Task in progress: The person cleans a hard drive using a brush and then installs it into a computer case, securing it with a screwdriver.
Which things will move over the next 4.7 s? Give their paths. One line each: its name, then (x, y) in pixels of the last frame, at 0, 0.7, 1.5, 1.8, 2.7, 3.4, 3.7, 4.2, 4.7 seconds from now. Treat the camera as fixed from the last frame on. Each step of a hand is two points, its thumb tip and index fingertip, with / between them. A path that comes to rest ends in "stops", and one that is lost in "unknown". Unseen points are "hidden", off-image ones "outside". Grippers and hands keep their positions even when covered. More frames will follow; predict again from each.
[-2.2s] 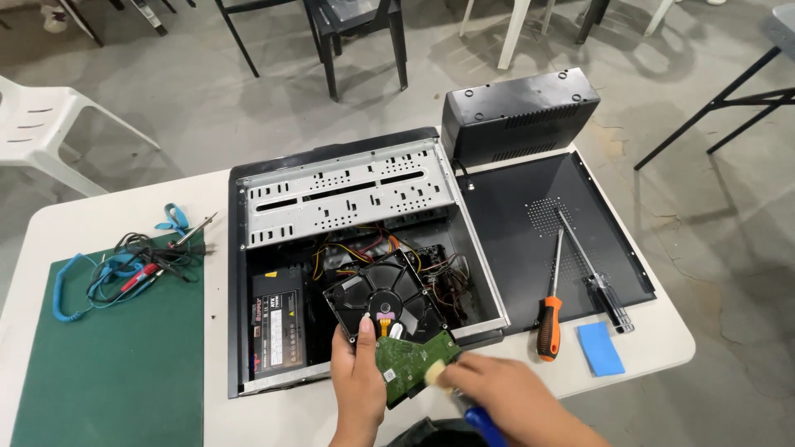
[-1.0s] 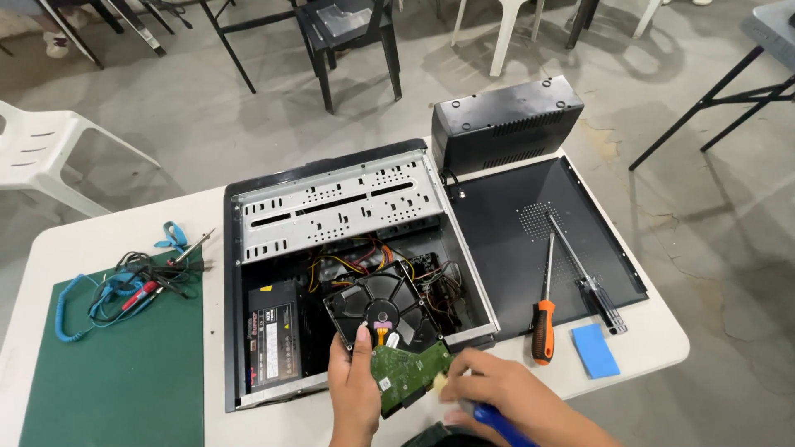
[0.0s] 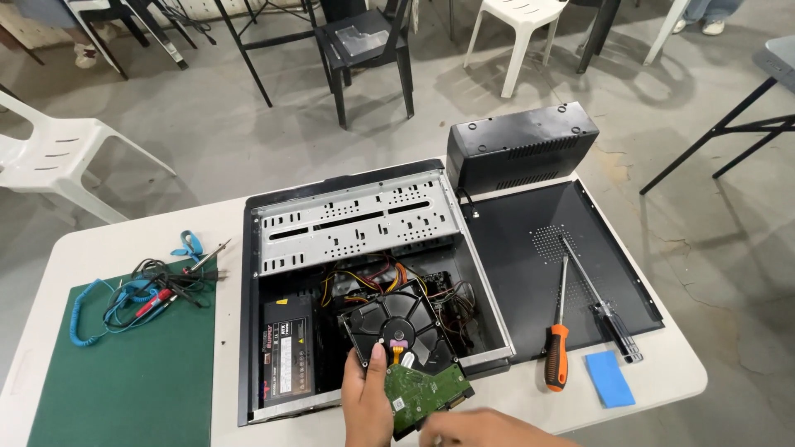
hard drive with green circuit board: (405, 356) (397, 357) (396, 356) (399, 355) (399, 354) (402, 352) (403, 354) (390, 348) (400, 345)
blue and yellow paintbrush: hidden (461, 437) (456, 437) (442, 444) (452, 442) (474, 437) (406, 446) (500, 430) (588, 371)
left hand: (375, 347)/(382, 339) (369, 349)/(375, 338) (368, 346)/(377, 338) (369, 346)/(380, 339) (371, 346)/(382, 340) (373, 347)/(384, 340) (375, 346)/(385, 339) (359, 344)/(363, 334) (368, 339)/(371, 323)
right hand: outside (441, 437)/(440, 427) (441, 444)/(439, 418) outside/(415, 440) outside/(412, 446) (433, 427)/(442, 430) outside (450, 427)/(450, 420) (503, 357)/(502, 338)

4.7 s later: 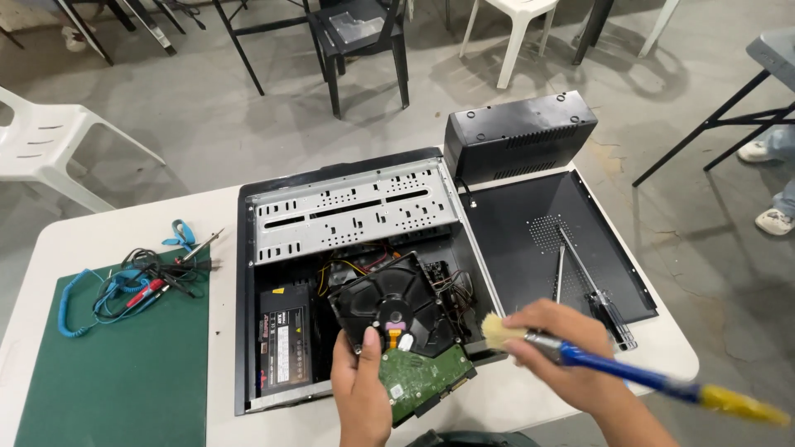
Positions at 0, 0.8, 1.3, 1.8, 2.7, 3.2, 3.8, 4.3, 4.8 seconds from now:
hard drive with green circuit board: (400, 335) (430, 356) (449, 362) (454, 355) (458, 352) (455, 349) (457, 360) (440, 353) hidden
blue and yellow paintbrush: (590, 360) (533, 378) (543, 413) (562, 382) (551, 379) (590, 392) (599, 378) (524, 410) (518, 343)
left hand: (368, 330)/(371, 314) (408, 369)/(410, 355) (424, 371)/(423, 372) (431, 367)/(423, 360) (442, 359)/(435, 356) (437, 354)/(431, 355) (413, 331)/(429, 340) (411, 355)/(470, 339) unknown
right hand: (504, 347)/(503, 328) (485, 340)/(478, 335) (497, 390)/(504, 394) (520, 351)/(505, 346) (511, 346)/(508, 342) (516, 365)/(513, 378) (527, 315)/(509, 297) (471, 383)/(464, 353) (450, 326)/(449, 310)

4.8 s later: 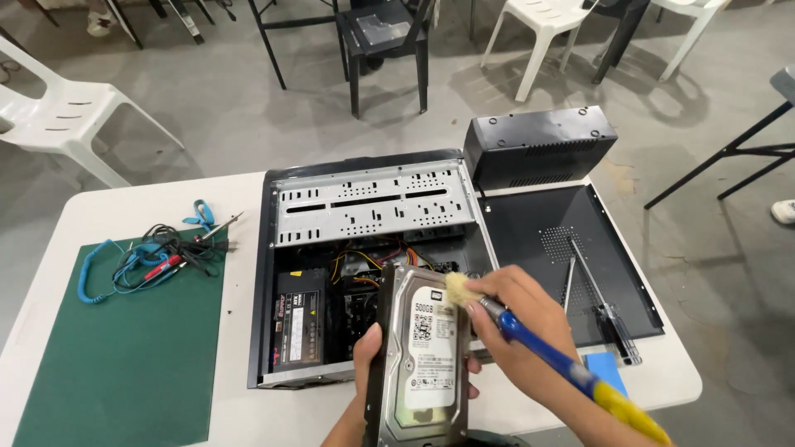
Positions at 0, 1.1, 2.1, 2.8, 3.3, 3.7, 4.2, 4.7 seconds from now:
hard drive with green circuit board: hidden (376, 329) (438, 312) (446, 266) (444, 258) stops
blue and yellow paintbrush: (528, 340) (458, 402) (528, 284) stops
right hand: (463, 319)/(463, 303) (441, 403)/(423, 378) (508, 313)/(509, 318) (451, 287)/(463, 287) (451, 293)/(470, 273) (449, 293)/(470, 274) (450, 296)/(473, 286) (447, 296)/(467, 289)

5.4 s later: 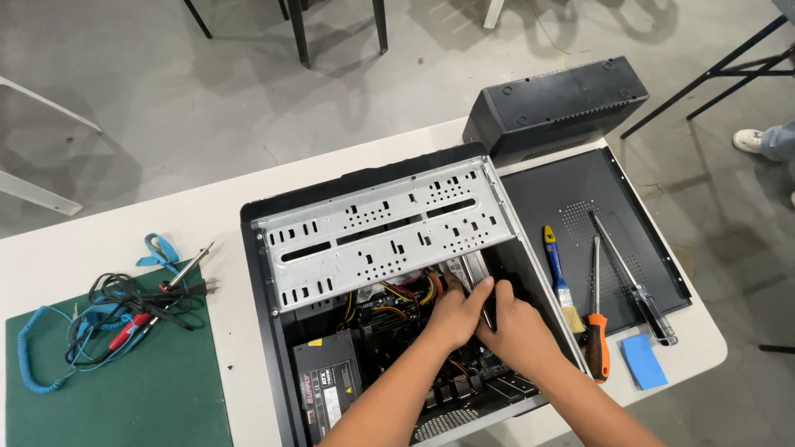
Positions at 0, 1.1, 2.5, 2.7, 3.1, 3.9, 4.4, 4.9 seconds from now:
left hand: (490, 279)/(451, 272) (486, 259)/(451, 266) (493, 279)/(452, 269) (492, 278)/(450, 270) (492, 272)/(452, 264) stops
right hand: (483, 323)/(495, 307) (475, 293)/(486, 260) (481, 302)/(488, 282) (481, 300)/(485, 282) (482, 296)/(481, 257) (475, 285)/(483, 284) stops

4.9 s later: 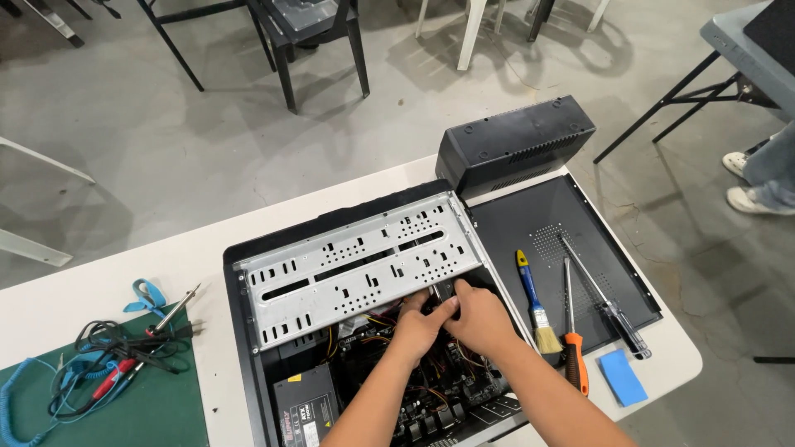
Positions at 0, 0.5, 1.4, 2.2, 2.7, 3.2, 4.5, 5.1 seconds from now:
screwdriver with clear and black handle: (610, 307) (610, 307) (610, 307) (650, 305) (665, 329) (721, 315) (690, 321) (541, 178)
small screw: hidden hidden hidden hidden hidden hidden (508, 329) (441, 227)
left hand: (458, 298)/(429, 294) (457, 294)/(429, 293) (449, 310)/(420, 305) (548, 291)/(545, 280) (468, 283)/(471, 283) (470, 273)/(477, 272) (508, 329)/(515, 324) (445, 294)/(408, 300)
right hand: (452, 311)/(459, 309) (450, 306)/(458, 307) (619, 396)/(622, 383) (667, 342)/(659, 327) (687, 368)/(677, 348) (763, 355)/(767, 335) outside/(769, 294) (615, 127)/(623, 126)

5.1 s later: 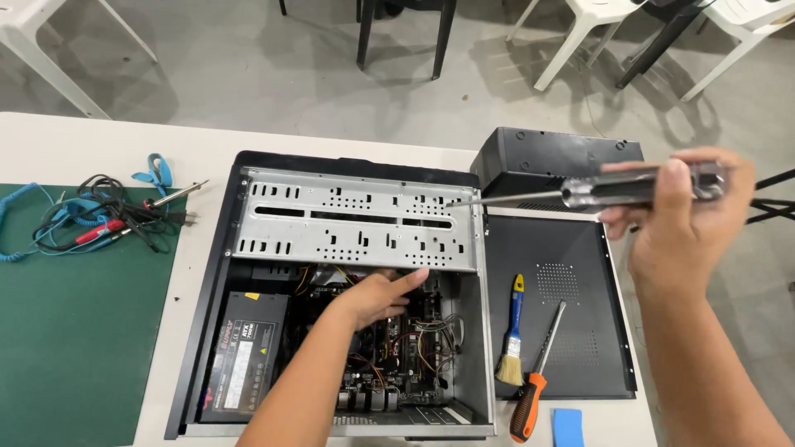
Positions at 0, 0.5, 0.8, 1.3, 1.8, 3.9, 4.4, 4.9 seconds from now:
screwdriver with clear and black handle: (571, 192) (536, 169) (530, 171) (503, 164) (607, 245) hidden hidden (665, 281)
small screw: (450, 205) (441, 198) (442, 204) (438, 200) hidden (424, 383) (424, 367) (432, 232)
left hand: (427, 276)/(391, 273) (441, 291)/(406, 272) (442, 296)/(409, 274) (444, 292)/(402, 273) (429, 311)/(415, 270) (401, 381)/(424, 371) (393, 355)/(423, 348) (402, 289)/(402, 270)
right hand: (673, 163)/(682, 166) (617, 121)/(634, 127) (599, 119)/(617, 124) (538, 119)/(566, 110) (760, 200)/(667, 200) unknown

